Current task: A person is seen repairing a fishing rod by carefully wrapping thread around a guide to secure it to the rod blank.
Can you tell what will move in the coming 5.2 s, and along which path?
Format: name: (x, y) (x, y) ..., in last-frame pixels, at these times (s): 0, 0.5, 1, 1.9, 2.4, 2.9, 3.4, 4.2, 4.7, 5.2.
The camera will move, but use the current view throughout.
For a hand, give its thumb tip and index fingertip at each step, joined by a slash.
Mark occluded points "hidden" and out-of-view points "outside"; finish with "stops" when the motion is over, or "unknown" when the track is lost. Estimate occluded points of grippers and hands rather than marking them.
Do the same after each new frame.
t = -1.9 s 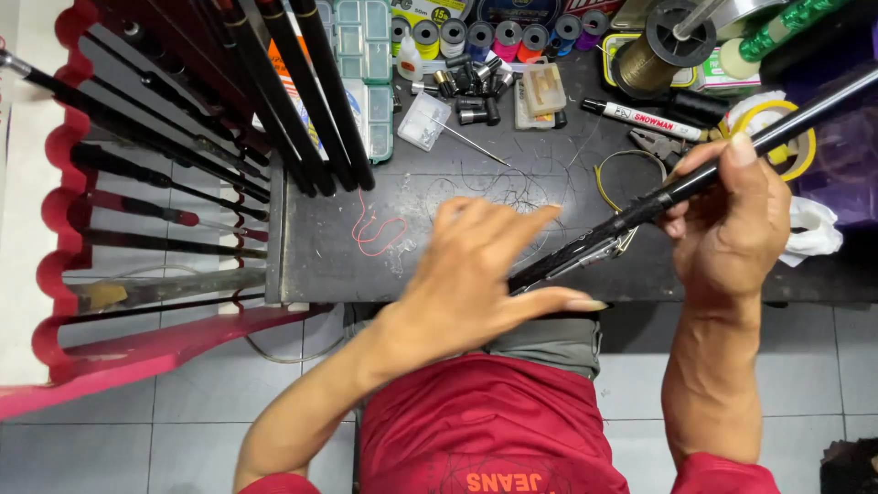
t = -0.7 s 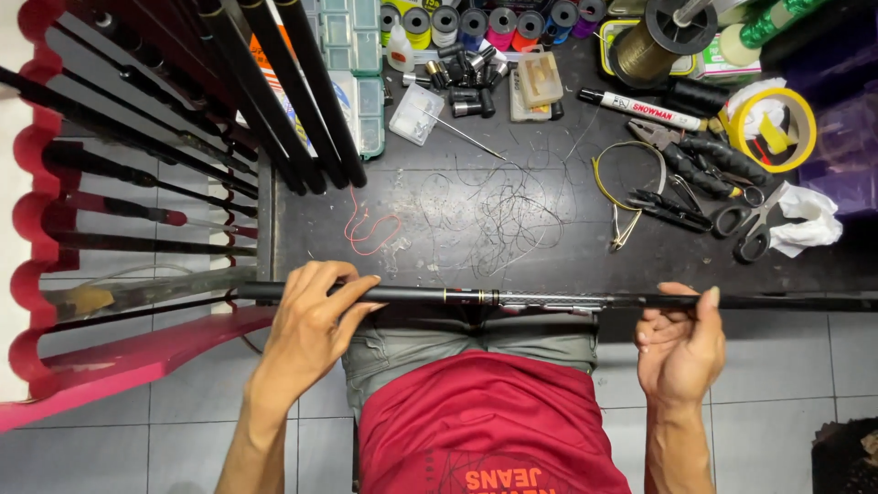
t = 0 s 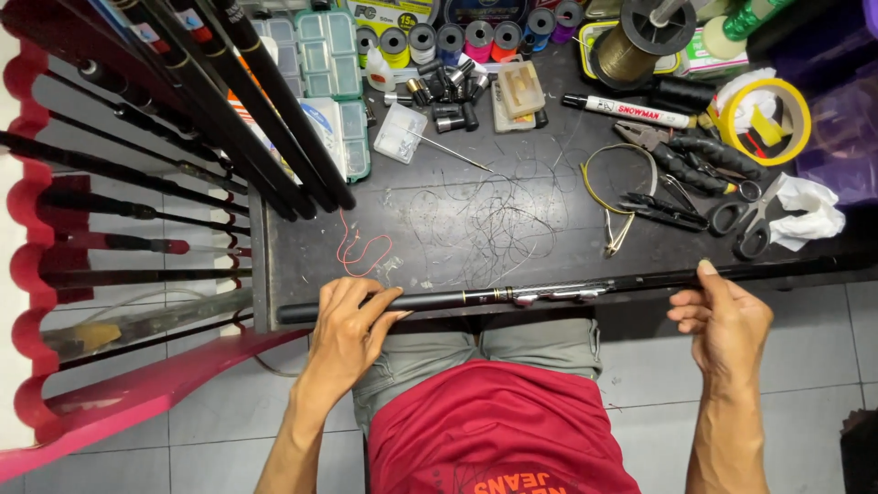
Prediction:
tangle of loose black thread: (497, 224) (497, 224) (497, 224) (531, 197) (517, 202) (529, 205) (530, 201) (514, 214) (534, 224) (514, 210)
left hand: (403, 312)/(400, 290) (402, 309)/(403, 284) (408, 308)/(399, 278) (539, 199)/(530, 146) (539, 240)/(555, 252) (570, 212)/(558, 155) (536, 180)/(554, 173) (498, 208)/(496, 189) (559, 113)/(585, 146) (474, 184)/(503, 182)
right hand: (701, 263)/(691, 286) (700, 254)/(691, 292) (604, 214)/(604, 204) (595, 136)/(594, 133) (661, 79)/(666, 77) (660, 90)/(664, 84) (647, 83)/(652, 79) (637, 120)/(642, 128) (632, 122)/(632, 119) (691, 57)/(694, 64)

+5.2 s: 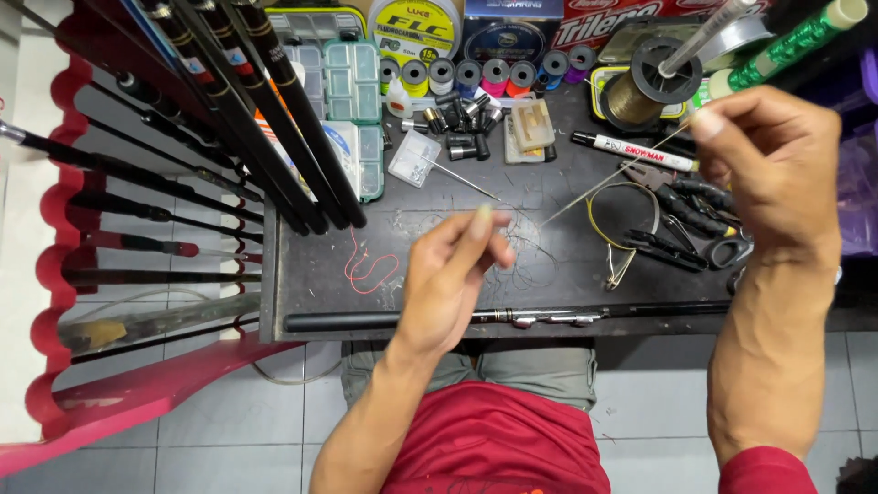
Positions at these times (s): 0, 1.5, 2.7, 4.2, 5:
tangle of loose black thread: (519, 244) (510, 248) (503, 242) (456, 252) (446, 239)
left hand: (483, 221)/(510, 218) (389, 312)/(404, 306) (388, 324)/(407, 316) (406, 312)/(414, 302) (426, 239)/(439, 235)
right hand: (694, 115)/(696, 120) (703, 135)/(721, 111) (597, 183)/(603, 174) (458, 249)/(462, 247) (481, 215)/(461, 199)

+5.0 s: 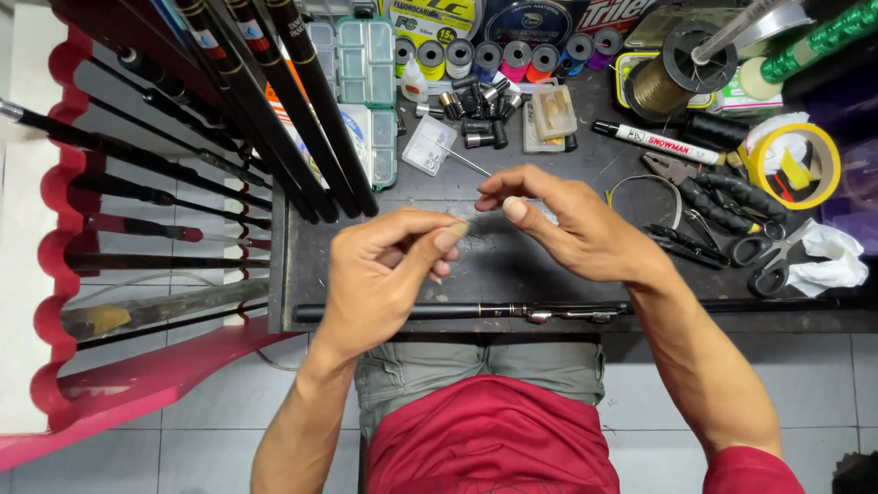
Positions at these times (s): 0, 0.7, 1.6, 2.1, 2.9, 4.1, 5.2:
tangle of loose black thread: (471, 233) (392, 254) (394, 254) (409, 253) (411, 245) (453, 217) (348, 221)
left hand: (451, 234)/(464, 229) (362, 265)/(369, 259) (380, 270)/(383, 265) (396, 265)/(398, 260) (397, 258)/(400, 253) (441, 203)/(449, 201) (324, 208)/(337, 201)
right hand: (509, 209)/(484, 190) (551, 234)/(554, 221) (469, 233)/(470, 226) (521, 242)/(518, 228) (499, 241)/(493, 244) (558, 247)/(556, 242) (606, 205)/(598, 235)

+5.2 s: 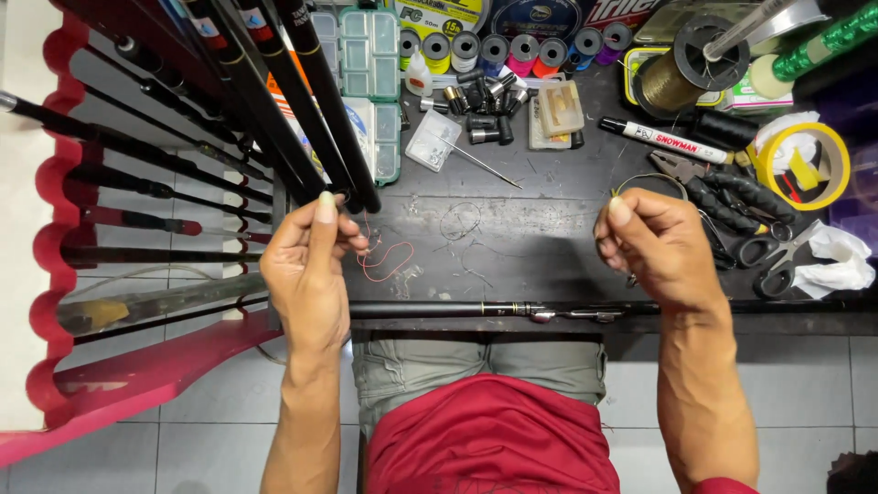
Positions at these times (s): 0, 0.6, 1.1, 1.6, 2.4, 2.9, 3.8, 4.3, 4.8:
tangle of loose black thread: (350, 220) (328, 230) (308, 250) (343, 247) stops
left hand: (326, 206)/(338, 198) (308, 229)/(318, 225) (293, 237)/(296, 236) (327, 243)/(330, 235) (332, 272)/(308, 228) (329, 283)/(292, 216) (376, 253)/(395, 258) (364, 271)/(344, 228) (391, 276)/(378, 239)
right hand: (613, 205)/(604, 235) (573, 209)/(562, 229) (653, 110)/(624, 133) (479, 177)/(463, 186) (421, 236)/(422, 216) (514, 263)/(522, 258) (506, 270)/(494, 256) (664, 228)/(669, 217) (645, 214)/(654, 218)

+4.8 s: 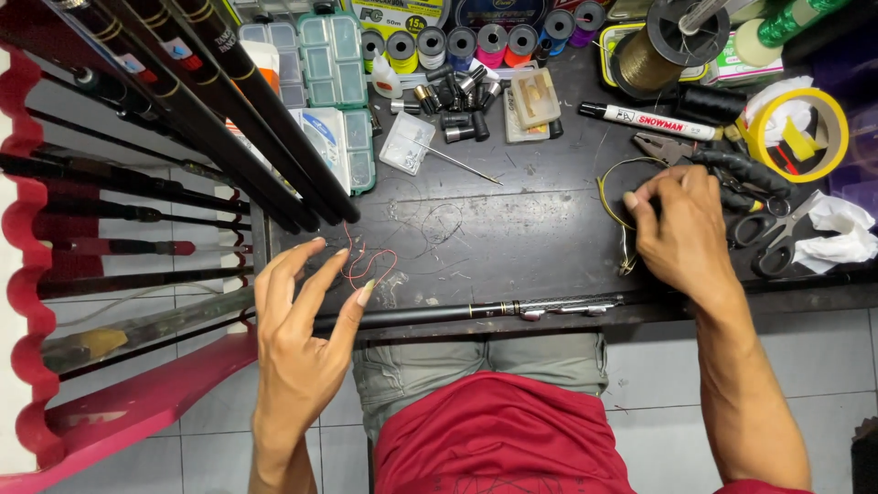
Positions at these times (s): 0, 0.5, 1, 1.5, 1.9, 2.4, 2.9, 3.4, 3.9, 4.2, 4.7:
left hand: (362, 290)/(346, 254) (438, 302)/(428, 274) (365, 305)/(350, 290) (391, 298)/(371, 277) (389, 297)/(352, 273) (386, 296)/(350, 272) (388, 294)/(348, 272) (386, 298)/(351, 271) (383, 297)/(354, 276) (381, 293)/(356, 274) (384, 291)/(366, 276)
right hand: (632, 200)/(642, 203) (499, 233)/(494, 208) (567, 286)/(567, 258) (600, 290)/(603, 270) (568, 279)/(577, 237) (562, 277)/(571, 229) (545, 280)/(553, 220) (535, 296)/(544, 237) (647, 328)/(653, 355) (633, 324)/(654, 337) (629, 327)/(657, 344)

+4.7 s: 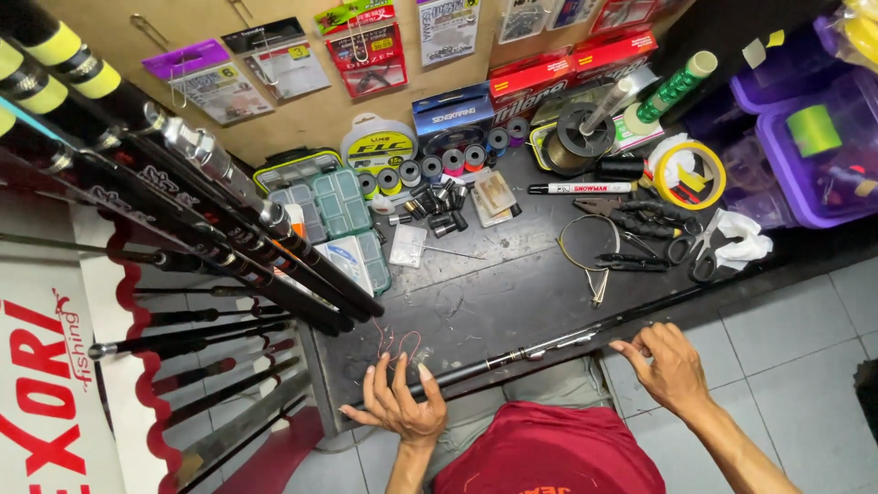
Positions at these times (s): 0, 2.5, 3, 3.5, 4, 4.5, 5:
black thread spool: (620, 166) (620, 166) (675, 188) (589, 316) (541, 329) (527, 357) (480, 361)
left hand: (420, 368)/(403, 359) outside/(574, 462) (524, 393)/(524, 372) (598, 367)/(562, 294) (565, 348)/(543, 316) (548, 369)/(527, 335) (500, 369)/(485, 339)
right hand: (616, 347)/(640, 355) (622, 178)/(628, 153) (702, 179)/(697, 199) (614, 300)/(585, 295) (584, 314)/(540, 304) (611, 328)/(607, 343) (686, 310)/(669, 326)

